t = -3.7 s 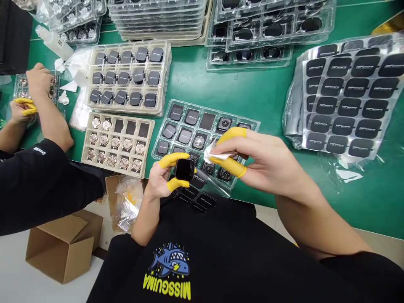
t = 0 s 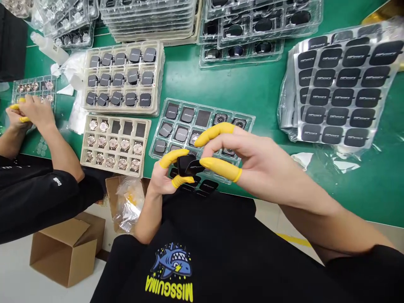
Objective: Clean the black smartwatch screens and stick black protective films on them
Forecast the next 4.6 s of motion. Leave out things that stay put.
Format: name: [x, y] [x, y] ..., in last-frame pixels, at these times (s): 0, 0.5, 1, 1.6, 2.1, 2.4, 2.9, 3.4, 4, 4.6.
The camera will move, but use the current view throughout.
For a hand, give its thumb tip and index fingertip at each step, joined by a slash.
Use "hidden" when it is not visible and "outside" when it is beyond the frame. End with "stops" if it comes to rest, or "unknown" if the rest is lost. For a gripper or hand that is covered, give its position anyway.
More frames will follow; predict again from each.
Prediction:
black protective film: [195, 166] [189, 167] stops
right hand: [202, 160]/[205, 167] [193, 160]/[196, 167] [191, 159]/[194, 166] [192, 161]/[194, 166] [190, 160]/[194, 166] [190, 160]/[193, 167] [189, 160]/[194, 167] [189, 160]/[193, 167] [189, 160]/[193, 166] [189, 160]/[191, 165]

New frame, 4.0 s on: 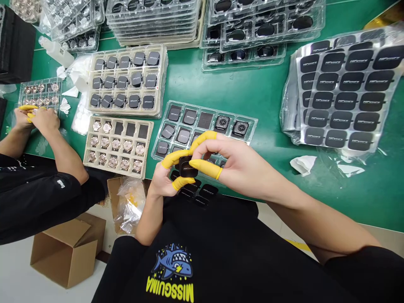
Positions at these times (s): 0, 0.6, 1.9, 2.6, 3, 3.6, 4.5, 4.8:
black square smartwatch: [186, 167] [186, 166] [186, 166] [186, 165] [189, 165] [191, 161] [204, 119] [204, 119]
clear sheet of black films: [199, 192] [199, 192] [198, 192] [197, 196] [196, 201] [195, 199] [179, 191] [185, 191]
black protective film: [189, 168] [189, 169] [188, 168] [186, 165] [189, 165] [191, 161] [204, 119] [204, 119]
left hand: [192, 187]/[186, 153] [193, 185]/[185, 153] [190, 182]/[185, 153] [191, 183]/[185, 152] [192, 187]/[188, 155] [194, 179]/[189, 150] [167, 167]/[161, 149] [175, 167]/[172, 149]
right hand: [191, 162]/[195, 168] [192, 161]/[194, 166] [192, 160]/[193, 164] [190, 166]/[190, 152] [179, 179]/[189, 163] [183, 161]/[191, 162] [196, 138]/[199, 137] [194, 143]/[195, 138]

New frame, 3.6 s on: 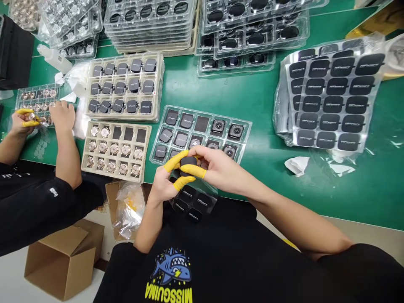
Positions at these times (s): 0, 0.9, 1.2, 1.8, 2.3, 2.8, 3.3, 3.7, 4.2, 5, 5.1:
black square smartwatch: [189, 165] [200, 123] stops
black square smartwatch: [196, 141] [195, 142] [195, 142] [198, 146] [198, 164] [205, 183] [199, 204] [189, 190] [180, 188] [208, 221] [207, 229]
white cleaning cloth: [297, 166] [297, 166] [297, 166] [297, 166] [297, 166] [297, 166] [297, 166] [297, 166] [297, 166] [241, 220] [217, 235]
clear sheet of black films: [194, 202] [177, 194] [183, 194] [180, 201] [183, 200] [194, 218] [189, 231] [187, 217] [191, 208] [220, 236] [215, 245]
black protective film: [189, 165] [200, 123] stops
left hand: [192, 183]/[187, 154] [165, 171]/[158, 153] [174, 171]/[170, 153] [191, 176]/[186, 157] [197, 176]/[192, 163] [217, 206]/[209, 166] [201, 208]/[190, 182] [193, 197]/[177, 174] [184, 192]/[167, 171] [213, 232]/[198, 200] [213, 240]/[201, 204]
right hand: [181, 165]/[188, 166] [193, 142]/[195, 140] [191, 146]/[192, 142] [193, 146]/[195, 141] unknown

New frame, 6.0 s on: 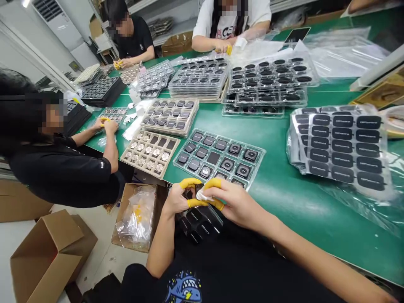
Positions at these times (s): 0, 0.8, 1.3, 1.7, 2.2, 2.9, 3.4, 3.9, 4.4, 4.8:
black square smartwatch: [198, 192] [211, 179] [211, 149] [205, 131] [203, 135] [200, 130] [200, 134] [201, 139] [197, 138] [198, 139]
white cleaning cloth: [203, 195] [219, 181] [216, 134] [231, 114] [204, 112] [213, 102] [212, 118] [201, 112] [210, 124] [206, 110]
clear sheet of black films: [200, 224] [205, 211] [204, 171] [201, 149] [199, 151] [197, 143] [199, 150] [195, 155] [195, 157] [192, 158]
left hand: [208, 210]/[202, 186] [214, 199]/[213, 174] [215, 162]/[214, 146] [205, 143]/[205, 125] [205, 147]/[205, 129] [203, 144]/[201, 122] [204, 145]/[201, 128] [206, 148]/[204, 133] [202, 146]/[197, 134] [200, 150]/[197, 135]
right hand: [206, 193]/[201, 197] [219, 183]/[212, 183] [219, 146]/[209, 145] [229, 127]/[227, 129] [206, 133]/[201, 130] [214, 126]/[215, 118] [211, 130]/[214, 134] [204, 128]/[200, 126] [212, 135]/[212, 137] [206, 122]/[207, 125]

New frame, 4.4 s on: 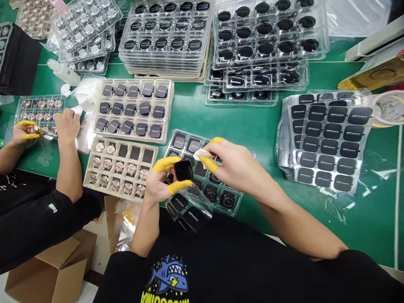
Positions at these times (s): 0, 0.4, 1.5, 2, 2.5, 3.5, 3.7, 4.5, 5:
black square smartwatch: [184, 171] [186, 174] hidden hidden hidden [214, 190] [206, 185] [196, 173] [195, 178]
white cleaning cloth: [201, 155] [202, 164] [45, 60] [42, 59] [120, 129] [235, 193] [219, 192] [234, 170] [204, 175]
clear sheet of black films: [189, 210] [186, 213] hidden hidden hidden [204, 229] [201, 220] [193, 208] [194, 208]
left hand: [194, 188]/[182, 161] [192, 196]/[182, 163] [51, 124]/[56, 127] [31, 136]/[50, 136] unknown
right hand: [202, 159]/[202, 162] [199, 164]/[201, 168] [59, 69]/[60, 68] [54, 77]/[53, 68] [128, 125]/[144, 126] [226, 188]/[218, 190] [217, 186]/[210, 186] [224, 172]/[222, 173] [208, 175]/[197, 177]

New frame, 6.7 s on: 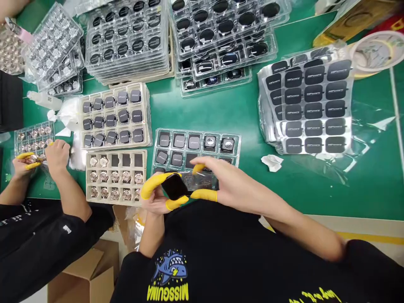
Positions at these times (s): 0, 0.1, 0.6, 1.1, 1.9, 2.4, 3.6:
black square smartwatch: [175, 187] [170, 187] [176, 198] [188, 199] [193, 203] [195, 205] [187, 192]
clear sheet of black films: [201, 181] [194, 183] [195, 183] [203, 191] [206, 180] [210, 177] [193, 177]
black protective film: hidden hidden [176, 172] [183, 175] [190, 159] [193, 152] [197, 179]
left hand: [168, 182]/[164, 165] [166, 186]/[161, 167] [180, 222]/[174, 188] [196, 222]/[187, 187] [201, 227]/[195, 194] [203, 232]/[196, 194] [194, 212]/[183, 181]
right hand: [191, 189]/[189, 169] [187, 188]/[188, 181] [193, 180]/[196, 183] [187, 172]/[189, 172] [187, 150]/[195, 154] [189, 141]/[199, 146] [200, 170]/[210, 170]

